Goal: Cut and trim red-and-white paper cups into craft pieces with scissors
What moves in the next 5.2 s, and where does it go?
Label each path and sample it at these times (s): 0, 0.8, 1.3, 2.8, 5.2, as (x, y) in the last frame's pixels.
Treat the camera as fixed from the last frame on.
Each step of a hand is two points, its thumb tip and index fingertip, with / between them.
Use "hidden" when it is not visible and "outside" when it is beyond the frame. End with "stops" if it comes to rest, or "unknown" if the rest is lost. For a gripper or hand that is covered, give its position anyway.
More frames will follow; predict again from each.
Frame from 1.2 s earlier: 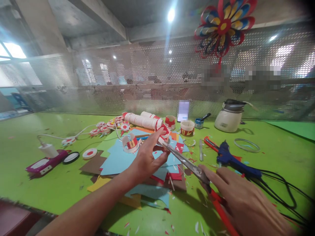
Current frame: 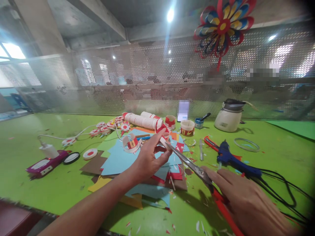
trimmed paper cup bottom: (162, 144) (162, 145) (162, 147) (157, 149) (155, 161)
left hand: (170, 152)/(166, 128) (170, 152)/(166, 130) (169, 151)/(167, 131) (154, 136)/(169, 152) (155, 146)/(168, 164)

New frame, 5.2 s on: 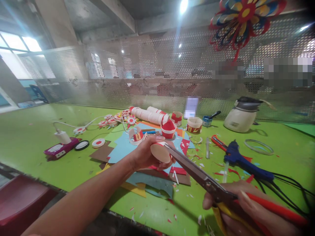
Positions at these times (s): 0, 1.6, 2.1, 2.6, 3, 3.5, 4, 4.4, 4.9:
large scissors with red and yellow handles: hidden (214, 193) (215, 187) (216, 180) (217, 179) (209, 177) (206, 176) (207, 177) (208, 174)
trimmed paper cup bottom: (161, 153) (162, 141) (170, 138) (176, 141) (174, 138) (167, 132) (167, 135) (168, 136) (169, 137)
left hand: (162, 138)/(174, 157) (162, 130)/(170, 141) (164, 132)/(179, 133) (174, 149)/(184, 133) (176, 148)/(177, 129) (174, 139)/(170, 121) (171, 141)/(172, 124) (173, 144)/(171, 125) (174, 146)/(172, 126)

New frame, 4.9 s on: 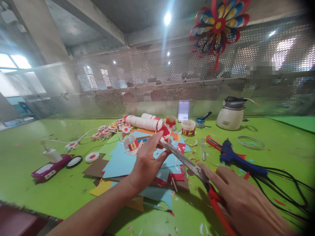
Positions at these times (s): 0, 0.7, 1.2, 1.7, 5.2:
left hand: (168, 152)/(164, 132) (170, 153)/(164, 133) (170, 153)/(165, 134) (169, 152)/(165, 134) (160, 148)/(169, 137)

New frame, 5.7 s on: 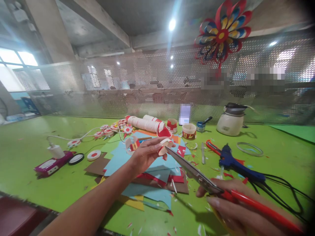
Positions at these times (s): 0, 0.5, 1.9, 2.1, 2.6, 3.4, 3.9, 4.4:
large scissors with red and yellow handles: hidden (209, 184) (203, 176) (203, 180) (197, 185) (201, 191) stops
trimmed paper cup bottom: (165, 146) (164, 146) (159, 146) (160, 147) (172, 153) (172, 167) (178, 160) (183, 163)
left hand: (161, 146)/(170, 139) (160, 145)/(169, 137) (157, 136)/(164, 142) (160, 134)/(167, 143) (168, 138)/(179, 147) (173, 149)/(183, 154) (174, 154)/(186, 157) (175, 164)/(191, 160)

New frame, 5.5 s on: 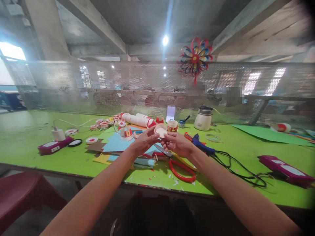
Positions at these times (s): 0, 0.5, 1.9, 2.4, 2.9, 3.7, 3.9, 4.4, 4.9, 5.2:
large scissors with red and yellow handles: (174, 158) (174, 158) (177, 148) (177, 167) (175, 168) stops
trimmed paper cup bottom: (160, 131) (152, 128) (147, 125) (148, 126) (152, 128) (153, 130) stops
left hand: (161, 135)/(165, 128) (149, 124)/(156, 125) (141, 121)/(149, 117) (144, 125)/(151, 120) (147, 130)/(155, 122) (149, 130)/(157, 124) (149, 130)/(157, 124) (150, 130)/(157, 126) stops
right hand: (164, 135)/(160, 137) (162, 142)/(161, 144) (175, 155)/(174, 154) (171, 175)/(173, 165) (168, 174)/(170, 165) (171, 174)/(170, 163) (172, 175)/(168, 162) stops

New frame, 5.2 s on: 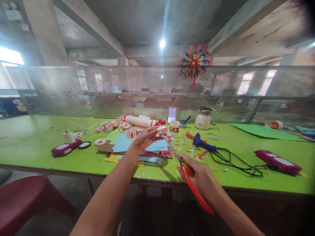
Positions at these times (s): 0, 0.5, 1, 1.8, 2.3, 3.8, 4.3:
large scissors with red and yellow handles: (182, 163) (181, 163) (181, 163) (190, 168) stops
left hand: (157, 130)/(163, 127) (158, 130)/(163, 129) (158, 131)/(163, 128) (158, 134)/(163, 128) (159, 136)/(164, 128) stops
right hand: (182, 168)/(175, 158) (182, 168)/(176, 155) (183, 170)/(175, 159) (187, 174)/(178, 165) (184, 172)/(192, 186) (184, 174)/(183, 181) (185, 176)/(179, 173)

